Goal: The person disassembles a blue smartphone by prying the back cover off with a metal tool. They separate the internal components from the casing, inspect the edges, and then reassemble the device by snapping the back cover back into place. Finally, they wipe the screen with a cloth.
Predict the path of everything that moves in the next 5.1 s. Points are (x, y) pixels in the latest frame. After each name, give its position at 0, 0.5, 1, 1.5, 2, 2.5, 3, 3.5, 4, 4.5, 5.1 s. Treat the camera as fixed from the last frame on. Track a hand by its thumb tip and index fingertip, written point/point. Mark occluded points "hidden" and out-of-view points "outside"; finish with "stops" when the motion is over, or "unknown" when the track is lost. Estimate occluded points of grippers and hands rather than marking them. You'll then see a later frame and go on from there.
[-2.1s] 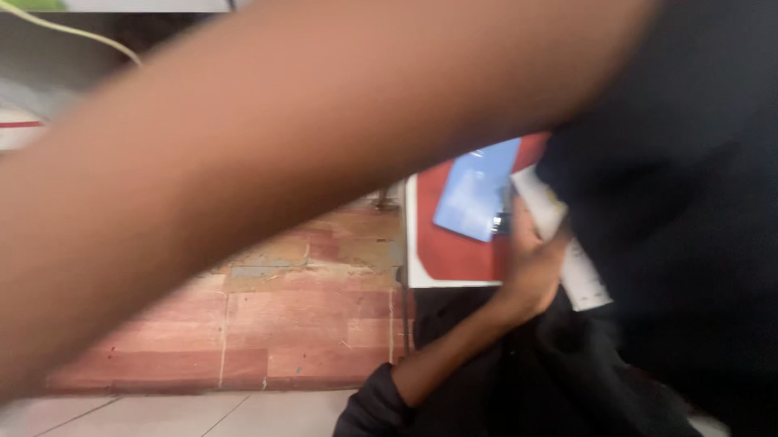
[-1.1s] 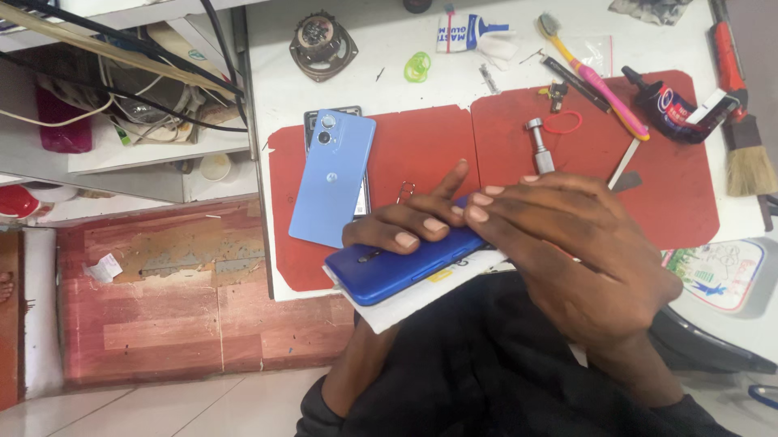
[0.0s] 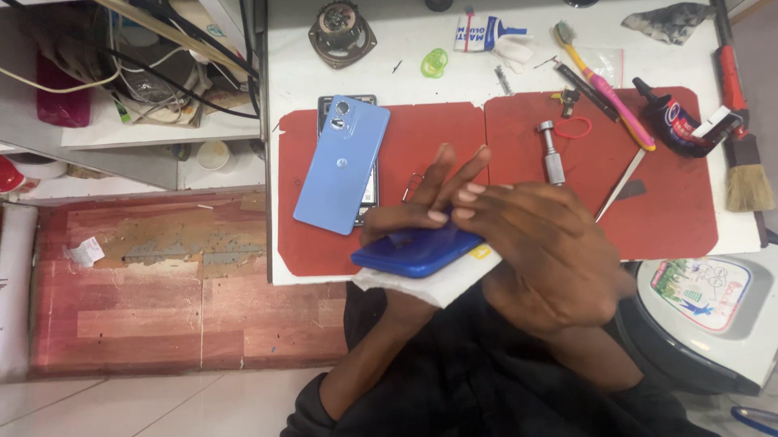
dark blue smartphone with red screen film: (423, 246) (444, 238) (452, 196) (391, 241) (423, 280) (475, 298) (469, 290) (430, 225) (422, 224) (418, 214) (410, 207)
white LCD packaging sleeve: (435, 279) (504, 241) (471, 136) (397, 220) (440, 256) (509, 281) (517, 269) (450, 198) (431, 187) (428, 206) (420, 182)
left hand: (461, 260)/(436, 220) (453, 270)/(442, 275) (418, 207)/(392, 146) (424, 265)/(396, 208) (458, 289)/(427, 243) (493, 282)/(443, 258) (473, 265)/(446, 246) (422, 235)/(406, 194) (401, 233)/(385, 179) (415, 208)/(414, 174) (382, 218)/(387, 169)
right hand: (492, 240)/(472, 208) (546, 222)/(517, 176) (495, 238)/(481, 214) (456, 261)/(460, 235) (475, 293)/(477, 228) (534, 279)/(497, 267) (538, 282)/(509, 254) (477, 245)/(472, 225) (466, 255)/(463, 216) (435, 267)/(455, 205) (458, 246)/(459, 214)

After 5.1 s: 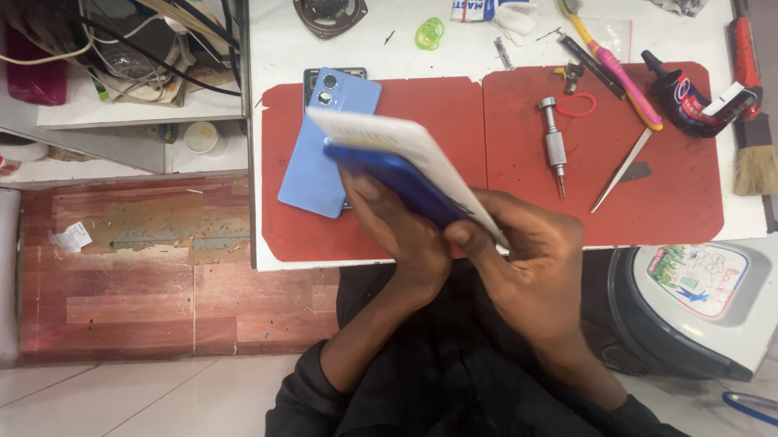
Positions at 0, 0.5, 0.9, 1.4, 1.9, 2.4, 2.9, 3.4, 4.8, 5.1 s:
dark blue smartphone with red screen film: (401, 186) (390, 186) (383, 180) (396, 190) (391, 190) (462, 198) (529, 206) (560, 226) (504, 237) (512, 222)
white LCD packaging sleeve: (413, 158) (402, 177) (397, 169) (409, 173) (403, 177) (482, 246) (423, 296) (381, 154) (446, 153) (430, 185)
left hand: (368, 198)/(378, 143) (353, 177)/(351, 115) (389, 177)/(351, 131) (355, 149)/(405, 145) (333, 165)/(398, 157) (460, 222)/(451, 189) (397, 267)/(379, 254) (356, 163)/(333, 129) (431, 178)/(429, 130) (428, 185)/(397, 143)
right hand: (453, 230)/(456, 194) (438, 234)/(445, 191) (460, 239)/(454, 187) (467, 264)/(463, 201) (467, 245)/(468, 210) (523, 208)/(450, 205) (591, 176)/(518, 142) (642, 218)/(549, 152) (582, 224)/(476, 177) (587, 215)/(505, 166)

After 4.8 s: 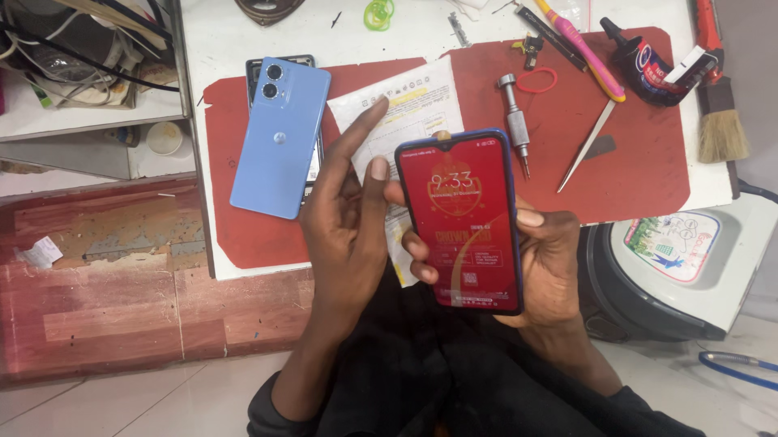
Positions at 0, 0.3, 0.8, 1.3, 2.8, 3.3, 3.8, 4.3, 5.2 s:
dark blue smartphone with red screen film: (459, 221) (469, 204) (517, 135) (440, 168) hidden (562, 114) (481, 271) (369, 235) (362, 201)
white LCD packaging sleeve: (395, 140) (372, 177) (485, 166) (409, 204) (415, 166) (416, 143) (387, 120) stops
left hand: (381, 168)/(375, 118) (370, 177)/(331, 136) (479, 218)/(438, 136) (412, 192)/(410, 160) (398, 179)/(371, 125) (423, 142)/(383, 76) (485, 330)/(498, 180) (375, 246)/(303, 151) (375, 205)/(339, 124)
right hand: (532, 200)/(427, 162) (540, 189)/(457, 148) (519, 231)/(489, 155) (500, 217)/(449, 146) (449, 204)/(447, 157) (560, 149)/(571, 97) (478, 282)/(462, 234) (479, 120)/(498, 86) (565, 165)/(584, 139)

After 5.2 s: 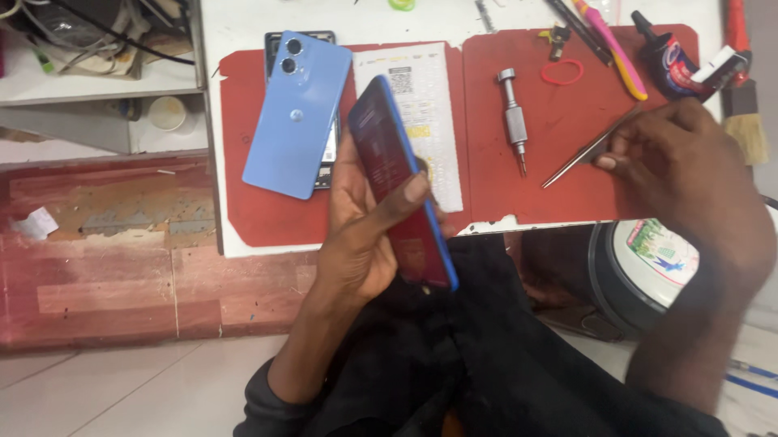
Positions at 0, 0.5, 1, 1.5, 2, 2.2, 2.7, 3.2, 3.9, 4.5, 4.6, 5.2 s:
dark blue smartphone with red screen film: (404, 182) (409, 142) (412, 131) (412, 127) (386, 118) (384, 117) (374, 124) (373, 140) (402, 154) (391, 143) stops
small flat dark pry tool: hidden hidden hidden (575, 142) (481, 176) (474, 180) (466, 167) (464, 164) (517, 196) (465, 132) (465, 133) (462, 125)
left hand: (423, 186)/(383, 102) (425, 129)/(375, 60) (442, 125)/(380, 60) (454, 124)/(374, 49) (433, 120)/(336, 51) (433, 120)/(337, 53) (431, 121)/(324, 76) (435, 138)/(326, 112) (464, 164)/(353, 119) (406, 130)/(341, 121) (407, 130)/(343, 122) (441, 136)/(361, 118)
right hand: (598, 165)/(621, 140) (611, 166)/(629, 152) (604, 162)/(624, 152) (600, 166)/(600, 157) (497, 182)/(496, 162) (491, 187)/(495, 167) (473, 179)/(484, 165) (470, 179)/(478, 173) (524, 198)/(543, 193) (477, 146)/(486, 124) (476, 146)/(488, 124) (465, 145)/(482, 130)

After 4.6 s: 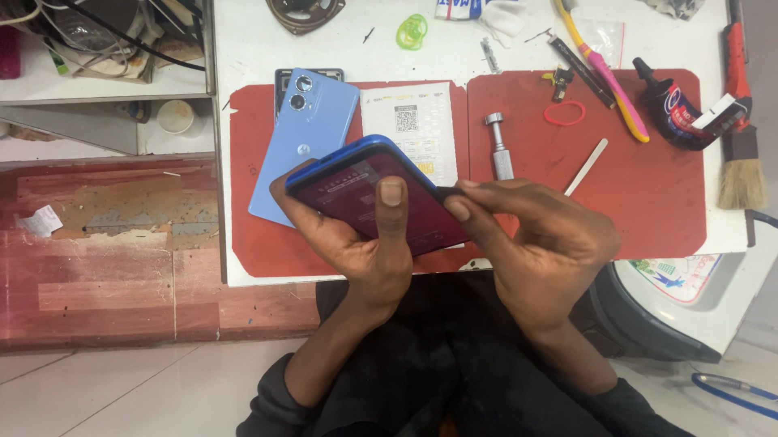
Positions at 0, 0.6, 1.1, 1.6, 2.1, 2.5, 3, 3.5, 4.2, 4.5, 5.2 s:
dark blue smartphone with red screen film: (377, 197) (378, 197) (402, 180) (411, 157) (415, 179) (424, 191) (441, 220) (449, 211) (448, 201) (445, 217) (458, 225)
small flat dark pry tool: (447, 193) (445, 189) (462, 187) (500, 255) (495, 161) (500, 182) (512, 217) (509, 215) (504, 213) (503, 212) (508, 217)
left hand: (391, 187)/(330, 171) (425, 192)/(347, 170) (457, 214)/(378, 126) (473, 188)/(392, 114) (472, 226)/(395, 131) (470, 222)/(394, 141) (470, 244)/(404, 185) (452, 221)/(407, 188) (442, 219)/(408, 193) (450, 228)/(407, 191) (481, 244)/(430, 190)
right hand: (459, 202)/(471, 182) (448, 203)/(464, 194) (467, 192)/(476, 178) (503, 249)/(526, 238) (502, 158)/(520, 147) (509, 169)/(529, 166) (524, 207)/(540, 192) (527, 231)/(529, 217) (525, 241)/(513, 194) (524, 234)/(519, 214) (537, 226)/(542, 197)

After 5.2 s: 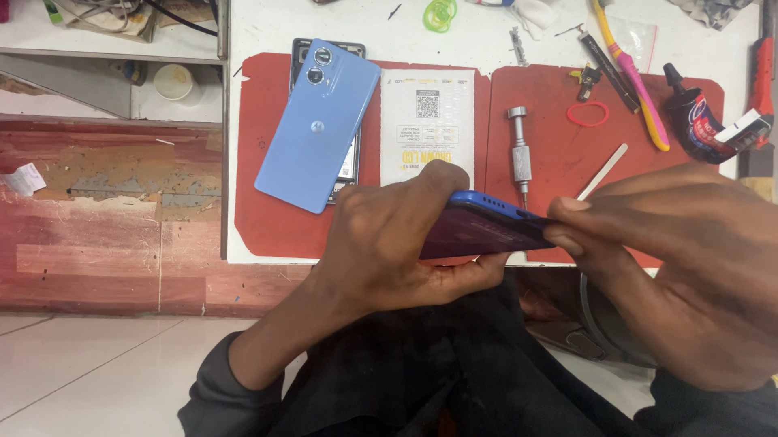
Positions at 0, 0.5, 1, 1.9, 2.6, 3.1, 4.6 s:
dark blue smartphone with red screen film: (486, 227) (495, 222) (489, 229) (490, 222) (498, 240) (501, 220) (374, 132)
small flat dark pry tool: (541, 223) (534, 224) (528, 226) (524, 225) hidden hidden (494, 203)
left hand: (507, 249)/(461, 188) (494, 235)/(459, 198) (501, 248)/(467, 196) (494, 236)/(473, 196) (499, 275)/(492, 173) (489, 295)/(561, 222) (439, 145)/(357, 94)
right hand: (570, 235)/(582, 206) (539, 286)/(539, 231) (558, 231)/(566, 202) (530, 289)/(527, 236) (569, 245)/(584, 216) (518, 250)/(572, 205) (503, 212)/(512, 198)

